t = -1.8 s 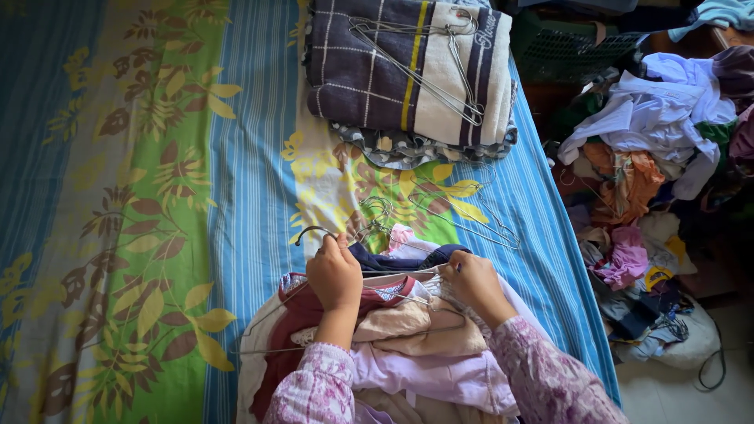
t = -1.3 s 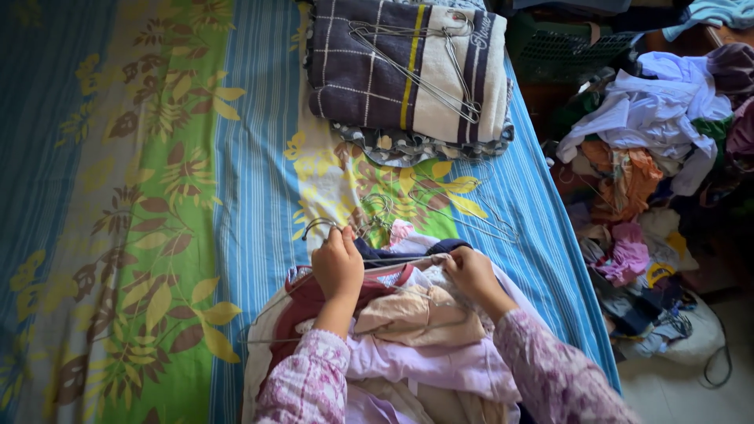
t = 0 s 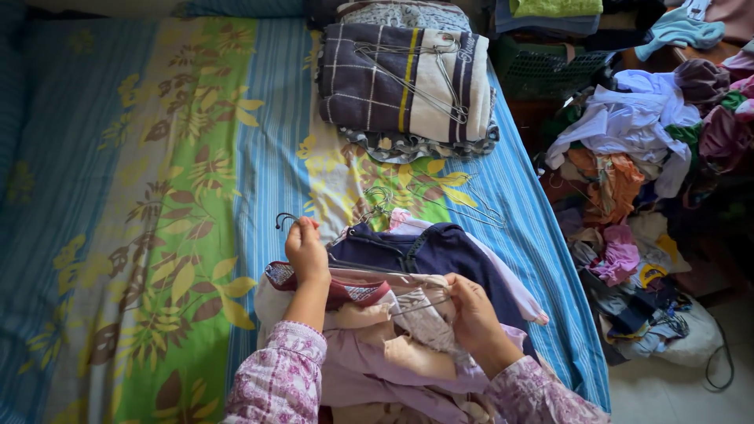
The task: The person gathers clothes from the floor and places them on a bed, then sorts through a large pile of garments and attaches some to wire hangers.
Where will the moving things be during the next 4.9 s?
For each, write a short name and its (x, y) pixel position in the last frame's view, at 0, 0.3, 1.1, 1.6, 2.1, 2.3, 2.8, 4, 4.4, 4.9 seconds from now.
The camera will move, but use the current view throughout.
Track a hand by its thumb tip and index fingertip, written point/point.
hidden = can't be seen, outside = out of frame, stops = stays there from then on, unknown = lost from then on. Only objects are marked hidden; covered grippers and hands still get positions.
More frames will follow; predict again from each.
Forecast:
small bunch of wire hangers: (359, 286) (345, 294) (396, 180) (372, 185) (426, 155) (419, 108) (437, 79) hidden hidden hidden
wire hanger: (377, 236) (377, 236) hidden hidden hidden hidden hidden (404, 200) (395, 231) (382, 172)
bundle of beige, lilac and maroon clothes: (389, 342) (377, 344) (416, 304) stops
navy blue garment: (430, 253) (430, 253) (430, 253) (430, 253) (430, 253) (430, 253) (430, 253) (431, 251) (421, 260) (466, 230)
left hand: (301, 217)/(316, 226) (282, 230)/(298, 236) (355, 119)/(364, 124) (382, 96)/(383, 111) (389, 106)/(381, 98) (389, 125)/(388, 119) (384, 142)/(384, 138) (388, 171)/(376, 190) (339, 184)/(347, 197) (339, 136)/(359, 171)
right hand: (447, 285)/(440, 286) (435, 284)/(425, 286) (586, 159)/(563, 134) (474, 213)/(474, 193) (475, 171)/(470, 173) (490, 126)/(483, 132) (472, 91)/(484, 91) (481, 239)/(492, 227) (496, 289)/(505, 272) (517, 190)/(573, 125)

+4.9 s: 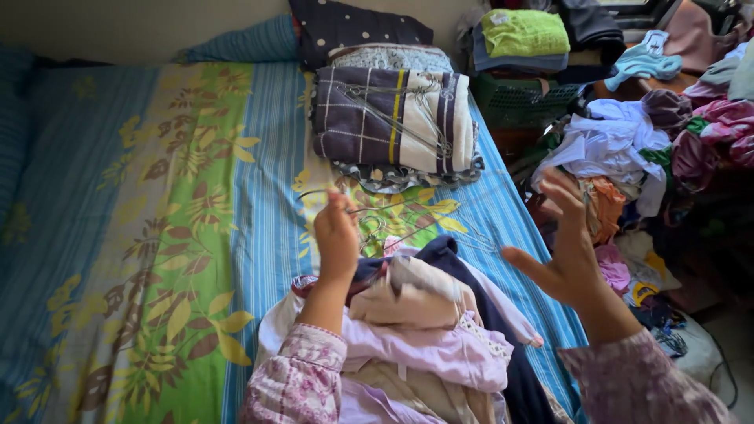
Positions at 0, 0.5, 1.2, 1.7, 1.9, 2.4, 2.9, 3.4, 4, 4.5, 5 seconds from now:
wire hanger: (377, 230) (377, 230) (426, 120) hidden hidden hidden hidden hidden hidden hidden hidden
wire hanger: hidden hidden hidden (382, 239) (382, 239) (382, 239) (382, 239) (378, 262) (389, 257) (402, 251) (376, 244)
bundle of beige, lilac and maroon clothes: (412, 330) (412, 330) (412, 330) (422, 338) (427, 355) (428, 364) (432, 369) stops
navy blue garment: (454, 265) (454, 265) (454, 265) (385, 284) (401, 292) (392, 319) stops
white jacket with pink hood: (401, 249) (401, 249) (401, 249) (401, 249) (401, 249) (401, 249) (411, 272) (415, 269) (411, 263) (419, 264) (407, 251)
left hand: (333, 195)/(353, 225) (380, 167)/(374, 195) (382, 216)/(378, 209) (387, 288)/(368, 255) (392, 320)/(385, 301) (408, 299)/(386, 304) (406, 261)/(374, 240) (360, 228)/(357, 235) (386, 234)/(383, 240) (383, 217)/(379, 226) (363, 210)/(361, 215)
right hand: (505, 245)/(550, 186) (485, 255)/(470, 240) (467, 137)/(470, 139) (424, 253)/(417, 223) (429, 291)/(420, 271) (423, 292)/(428, 280) (441, 265)/(441, 259) (456, 254)/(454, 250) (429, 249)/(443, 231) (447, 232)/(451, 240) (427, 255)/(424, 242)

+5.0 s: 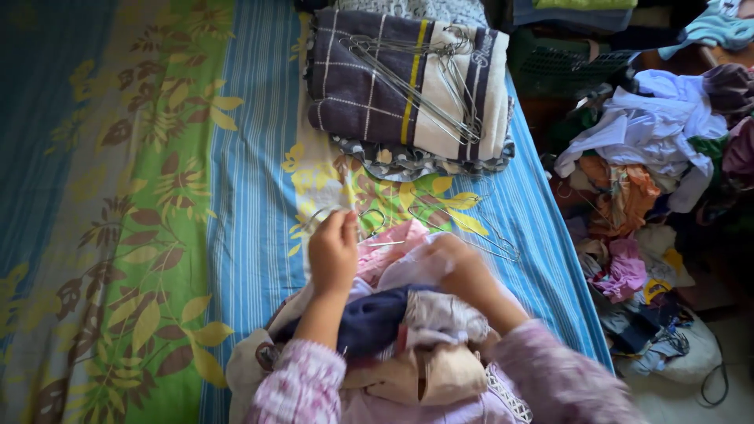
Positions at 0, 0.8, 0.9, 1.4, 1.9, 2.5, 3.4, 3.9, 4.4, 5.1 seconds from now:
wire hanger: (371, 243) hidden hidden hidden (414, 230) (403, 242) (414, 328) (375, 295) (267, 256) (435, 230)
white jacket with pink hood: (406, 259) (404, 281) (402, 279) (400, 300) (390, 321) (387, 296) (382, 314) (388, 303) (388, 284) (409, 279)
left hand: (353, 212)/(351, 217) (388, 307)/(388, 298) (388, 310)/(386, 301) (392, 346)/(400, 341) (404, 332)/(419, 329) (427, 358)/(423, 349) (407, 397)/(407, 392) (362, 288)/(330, 278) (253, 248)/(267, 257) (365, 249)/(330, 200)
right hand: (431, 268)/(428, 252) (407, 317)/(397, 312) (408, 315)/(399, 312) (416, 335)/(404, 329) (436, 314)/(417, 314) (421, 332)/(413, 330) (459, 332)/(469, 284) (458, 318)/(448, 298) (484, 300)/(477, 275) (549, 231)/(534, 225)

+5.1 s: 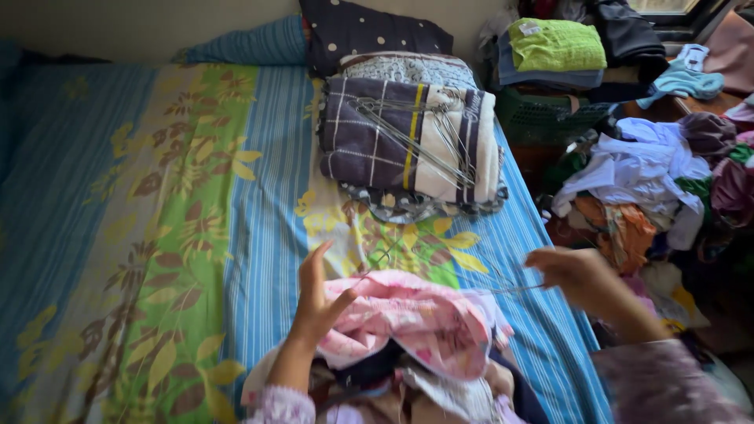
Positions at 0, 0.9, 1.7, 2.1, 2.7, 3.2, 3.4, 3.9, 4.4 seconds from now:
wire hanger: (371, 264) (371, 264) (365, 293) (351, 306) (264, 327) (370, 283) (412, 266) (393, 183) (393, 194)
white jacket with pink hood: (406, 320) (414, 346) (427, 286) stops
brown collared shirt: (293, 375) (293, 375) (393, 302) (408, 344) (490, 393) hidden hidden hidden hidden
left hand: (363, 291)/(329, 246) (410, 380)/(410, 380) (359, 274)/(354, 284) (327, 285)/(325, 287) (235, 293)/(241, 290) (396, 263)/(386, 262) (405, 238)/(378, 210) (404, 306)/(394, 273) (396, 318)/(400, 296)
right hand: (536, 267)/(522, 262) (434, 210)/(432, 193) (425, 311)/(420, 300) (472, 332)/(465, 324) (512, 342)/(510, 336) (492, 343)/(478, 323) (475, 295)/(469, 288) (438, 224)/(438, 218) (425, 216)/(423, 223)

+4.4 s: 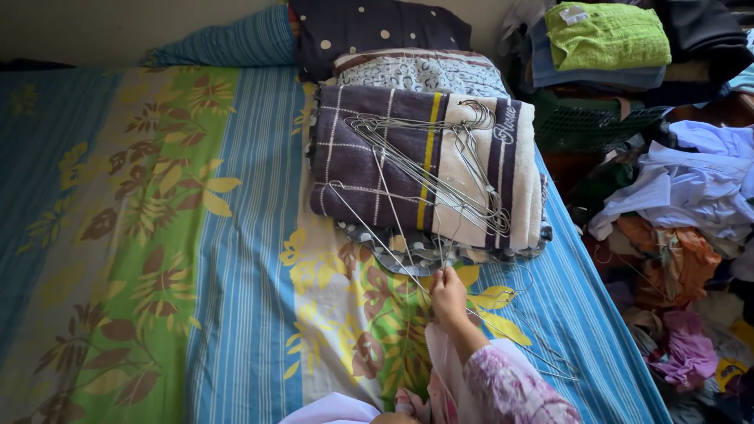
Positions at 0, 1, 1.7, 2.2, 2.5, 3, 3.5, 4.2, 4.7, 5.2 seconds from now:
stack of wire hangers: (438, 165) (430, 145) (416, 213) (423, 221) (430, 224) (418, 242) stops
thin wire hanger: (536, 351) (536, 351) (536, 351) (536, 351) (536, 351) (536, 351) (546, 303) (555, 340) stops
white jacket with pink hood: (448, 377) (448, 377) (448, 377) (448, 377) (448, 377) (504, 368) (500, 357) (500, 357) (457, 386) (410, 348)
left hand: outside/(410, 388) (434, 230)/(419, 214) (397, 223)/(364, 177) (387, 245)/(368, 224) (395, 248)/(382, 216) (485, 359)/(487, 348) (439, 273)/(448, 261) (443, 299)/(449, 275) (460, 418)/(445, 379) outside
right hand: (437, 270)/(435, 278) (476, 175)/(491, 171) (460, 226)/(464, 218) (466, 231)/(471, 221) (494, 236)/(510, 222) (532, 323)/(538, 326) (573, 316)/(569, 310) (575, 339)/(586, 324) (533, 410)/(530, 399) outside

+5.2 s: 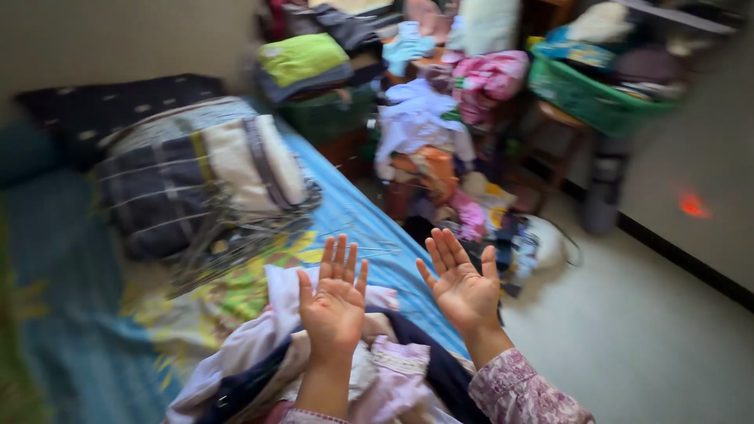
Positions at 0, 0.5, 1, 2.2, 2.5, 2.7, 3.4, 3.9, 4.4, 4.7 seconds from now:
bright pink shirt on hanger: (468, 217) (468, 217) (468, 217) (468, 217) (468, 217) (477, 213) (493, 212) (491, 216) (492, 215) (501, 214)
grey and yellow shirt on hanger: (495, 207) (495, 207) (495, 207) (495, 207) (495, 207) (495, 207) (500, 217) (511, 208) (513, 205) (518, 202)
left hand: (298, 267)/(331, 237) (509, 252)/(530, 215) (601, 209)/(609, 184) (497, 212)/(493, 210) (483, 228)/(479, 225) (491, 227)/(487, 223) (500, 210)/(500, 213) (506, 220)/(507, 221) (508, 224)/(507, 222) (516, 219)/(515, 221)
right hand: (492, 244)/(447, 232) (743, 273)/(695, 246) outside (503, 223)/(497, 224) (479, 237)/(476, 239) (483, 232)/(480, 234) (500, 239)/(498, 241) (493, 242)/(493, 242) (496, 234)/(492, 233) (502, 234)/(503, 233)

